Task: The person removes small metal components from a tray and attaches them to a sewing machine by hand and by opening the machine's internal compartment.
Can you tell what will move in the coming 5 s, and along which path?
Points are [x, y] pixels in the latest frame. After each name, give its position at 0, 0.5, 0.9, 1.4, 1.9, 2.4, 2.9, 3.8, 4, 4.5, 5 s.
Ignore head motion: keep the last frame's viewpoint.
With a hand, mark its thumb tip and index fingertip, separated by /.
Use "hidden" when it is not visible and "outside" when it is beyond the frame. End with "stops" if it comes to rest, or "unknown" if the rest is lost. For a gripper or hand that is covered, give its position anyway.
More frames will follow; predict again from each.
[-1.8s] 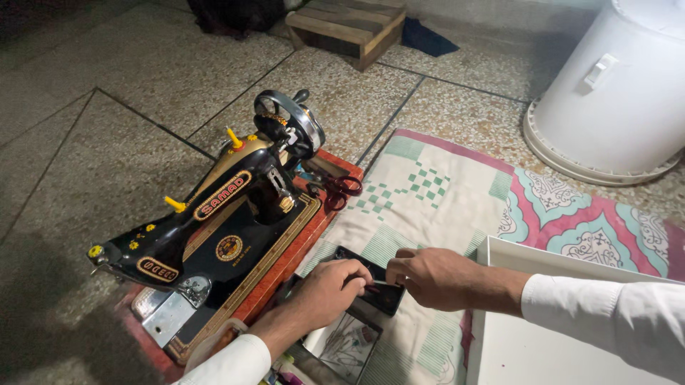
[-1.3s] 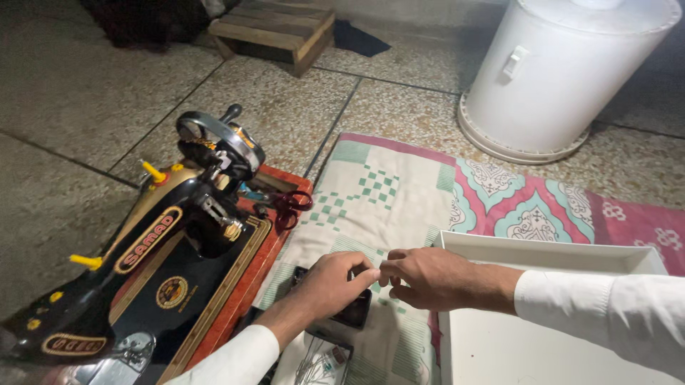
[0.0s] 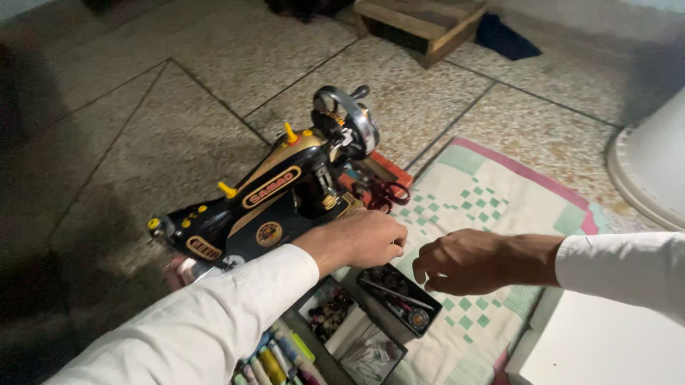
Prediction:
left hand: [399, 251]/[396, 247] [321, 299]/[316, 299] [302, 319]/[297, 314] [264, 308]/[256, 305] [265, 325]/[268, 316] [234, 343]/[244, 334] [276, 346]/[274, 321] [313, 279]/[306, 268] [340, 256]/[333, 248] [379, 213]/[369, 206] [388, 217]/[377, 202]
right hand: [430, 287]/[424, 284] [355, 313]/[354, 310] [342, 324]/[343, 322] [362, 305]/[359, 300] [346, 324]/[345, 319] [338, 338]/[343, 332] [298, 352]/[306, 346] [336, 302]/[339, 300] [373, 253]/[372, 252] [401, 207]/[400, 210] [435, 181]/[425, 183]

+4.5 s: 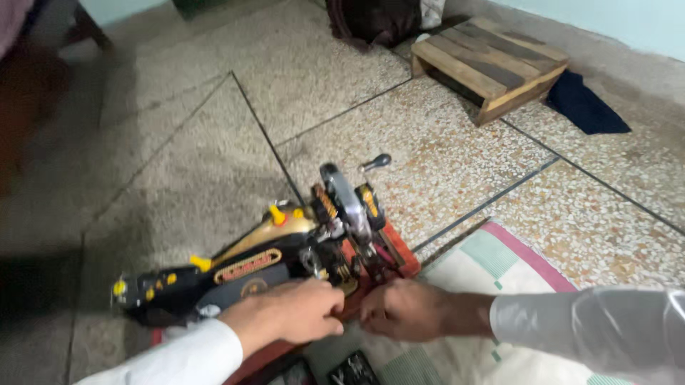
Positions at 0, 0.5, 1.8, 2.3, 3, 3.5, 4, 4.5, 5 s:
scissors with dark red handles: [371, 267] [371, 267] [405, 293] [424, 334] [455, 358] [438, 347] stops
left hand: [341, 330]/[335, 312] [360, 324]/[353, 297] [370, 333]/[366, 305] [399, 349]/[400, 310] [390, 377]/[389, 356] [355, 363]/[354, 337] [366, 328]/[368, 295] [358, 299]/[356, 301] [346, 312]/[347, 297]
right hand: [369, 328]/[371, 327] [417, 304]/[407, 299] [440, 308]/[426, 294] [488, 373]/[464, 355] [474, 354]/[474, 351] [416, 311]/[418, 311] [386, 287]/[381, 291] [373, 272]/[375, 270] [360, 286]/[343, 254]

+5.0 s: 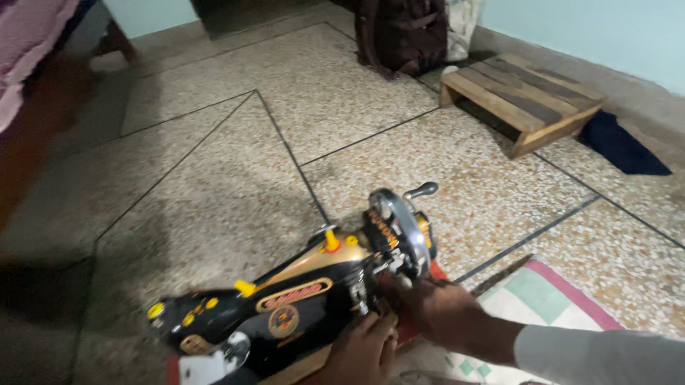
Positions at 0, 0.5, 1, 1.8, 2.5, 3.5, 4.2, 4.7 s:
black hand-crank sewing machine: [292, 306] [292, 306] [284, 301] [283, 293] [293, 231] [281, 213] [263, 213] [260, 224]
left hand: [393, 339]/[394, 322] [319, 384]/outside outside outside [371, 370]/[364, 368] [266, 345]/[261, 298] [253, 340]/[258, 312] [246, 345]/[248, 310]
right hand: [408, 312]/[390, 275] [338, 379]/[303, 356] [299, 301]/[262, 266] [296, 283]/[251, 259] [302, 229]/[245, 209] [285, 212]/[238, 191] [278, 297]/[287, 286] [318, 333]/[316, 325]

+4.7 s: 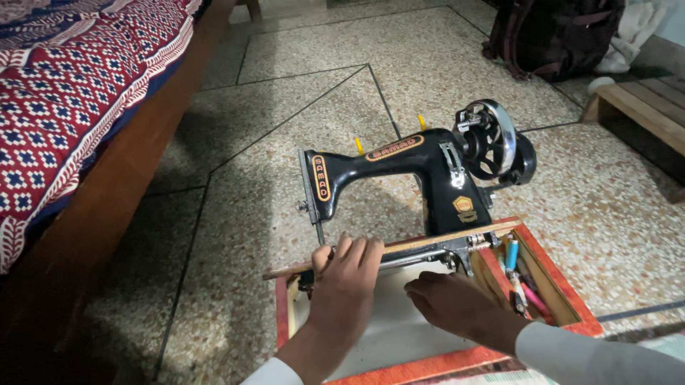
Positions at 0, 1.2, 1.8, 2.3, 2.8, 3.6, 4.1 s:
right hand: [412, 298]/[408, 292] [397, 293]/[398, 291] [412, 288]/[416, 288] [411, 293]/[419, 290] [415, 297]/[419, 302] [400, 303]/[407, 299] [414, 320]/[420, 330]

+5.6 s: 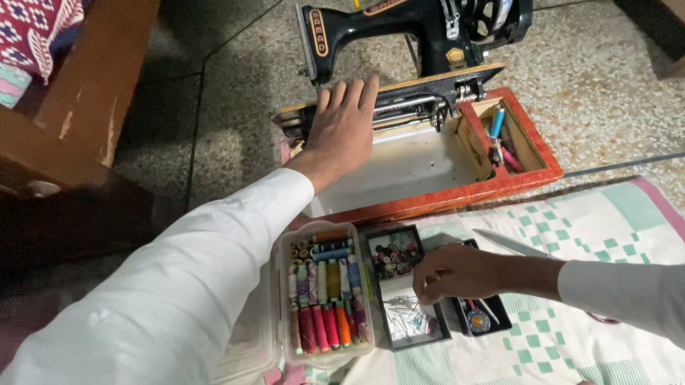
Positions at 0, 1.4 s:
black hand-crank sewing machine: [396, 27] [389, 66]
left hand: [363, 124]/[372, 75] [383, 180]/[366, 158]

